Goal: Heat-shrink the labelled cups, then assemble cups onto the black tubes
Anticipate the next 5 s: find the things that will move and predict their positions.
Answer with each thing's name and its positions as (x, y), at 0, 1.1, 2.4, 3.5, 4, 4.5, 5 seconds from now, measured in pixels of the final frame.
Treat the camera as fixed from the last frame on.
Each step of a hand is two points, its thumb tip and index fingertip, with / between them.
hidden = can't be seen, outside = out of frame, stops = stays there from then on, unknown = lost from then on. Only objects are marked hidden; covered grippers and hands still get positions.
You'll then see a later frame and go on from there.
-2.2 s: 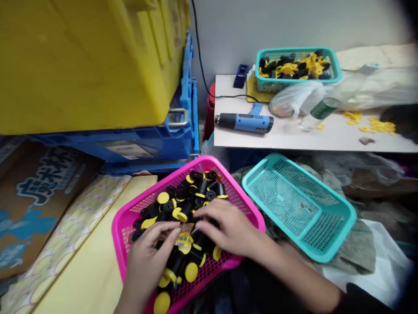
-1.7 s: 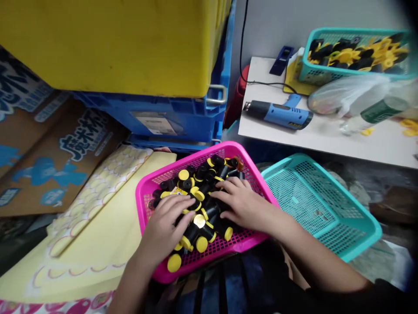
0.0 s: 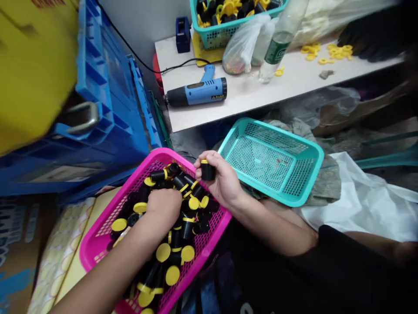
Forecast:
black cup with yellow lid: (208, 170) (213, 168) (207, 170) (199, 173) (203, 171) (201, 180) (167, 206)
yellow printed shrink sleeve: hidden hidden (154, 213) (153, 216) (153, 218) (154, 220) (150, 224)
left hand: (171, 200)/(174, 205) (181, 198)/(172, 197) (138, 234)/(148, 218) (161, 224)/(168, 217) unknown
right hand: (207, 157)/(203, 159) (210, 155)/(207, 157) (207, 161)/(200, 157) (198, 164)/(196, 163) (195, 161)/(193, 163) (188, 175)/(182, 173) (150, 213)/(163, 217)

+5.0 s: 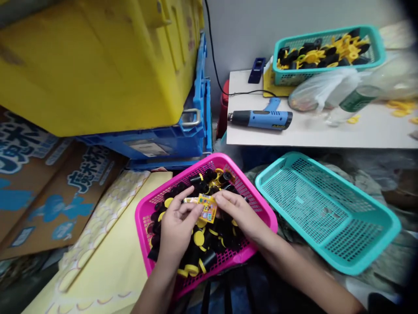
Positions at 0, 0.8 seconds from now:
black cup with yellow lid: (221, 201) (226, 188)
left hand: (202, 204)/(189, 188) (192, 204)/(193, 201)
right hand: (211, 200)/(211, 209) (226, 194)/(223, 182)

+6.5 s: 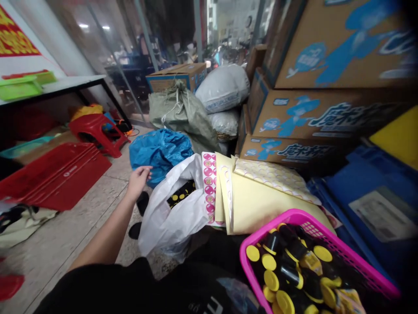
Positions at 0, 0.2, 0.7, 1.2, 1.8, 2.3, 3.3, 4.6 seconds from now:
left hand: (151, 166)/(154, 168) (205, 165)/(205, 166) outside outside outside outside outside outside

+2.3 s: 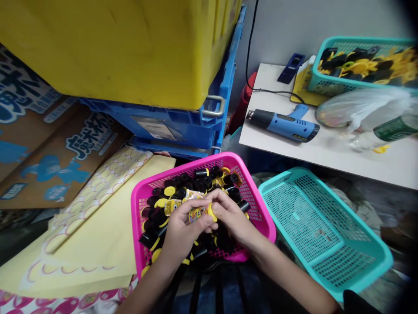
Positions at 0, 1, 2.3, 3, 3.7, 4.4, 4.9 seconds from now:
black cup with yellow lid: (204, 214) (202, 215) (198, 239) (199, 222) (194, 224) (195, 228) (236, 224)
yellow printed shrink sleeve: (199, 214) (196, 215) (195, 238) (195, 223) (190, 225) (192, 228) (225, 222)
left hand: (213, 214)/(210, 204) (196, 220)/(200, 208) (209, 252)/(209, 232) (183, 219)/(192, 212) (203, 231)/(200, 218) (207, 235)/(203, 224) (183, 221)/(182, 198)
right hand: (212, 206)/(205, 201) (211, 230)/(209, 211) (208, 245)/(205, 220) (202, 236)/(198, 213) (207, 221)/(197, 202) (202, 223)/(199, 213) (235, 229)/(233, 215)

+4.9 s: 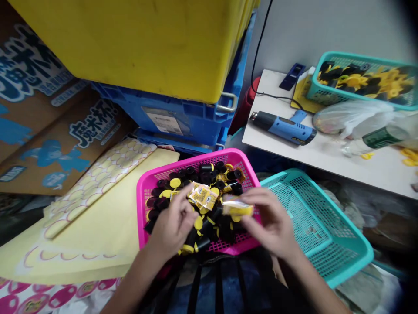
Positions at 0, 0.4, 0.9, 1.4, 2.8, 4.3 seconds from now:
black cup with yellow lid: (245, 210) (238, 208) (229, 205) (233, 205) hidden (211, 198)
yellow printed shrink sleeve: (202, 195) (200, 194) (204, 200) (206, 205) (200, 204) (197, 198)
left hand: (192, 209)/(190, 188) (200, 196)/(198, 189) (196, 199)/(195, 194) (203, 203)/(197, 186) (203, 207)/(196, 191) (192, 198)/(193, 192)
right hand: (244, 216)/(243, 202) (222, 194)/(224, 192) (224, 208)/(213, 205) (226, 210)/(217, 212) (199, 204)/(196, 185) (216, 199)/(215, 191)

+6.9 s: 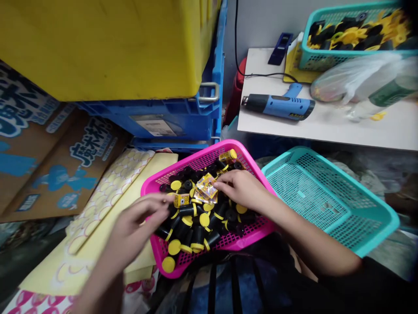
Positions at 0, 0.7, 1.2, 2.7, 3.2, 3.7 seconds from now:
black cup with yellow lid: hidden (208, 176) (214, 188) (206, 204) (207, 204) (211, 202)
yellow printed shrink sleeve: (207, 184) (195, 194) (192, 195) (201, 206) (202, 206) (204, 204)
left hand: (172, 205)/(170, 202) (188, 191)/(185, 191) (186, 192)/(189, 190) (203, 211)/(202, 194) (206, 214)/(202, 197) (209, 214)/(206, 193)
right hand: (214, 185)/(215, 190) (210, 182)/(207, 173) (209, 197)/(203, 184) (217, 205)/(210, 193) (218, 212)/(211, 192) (217, 209)/(213, 191)

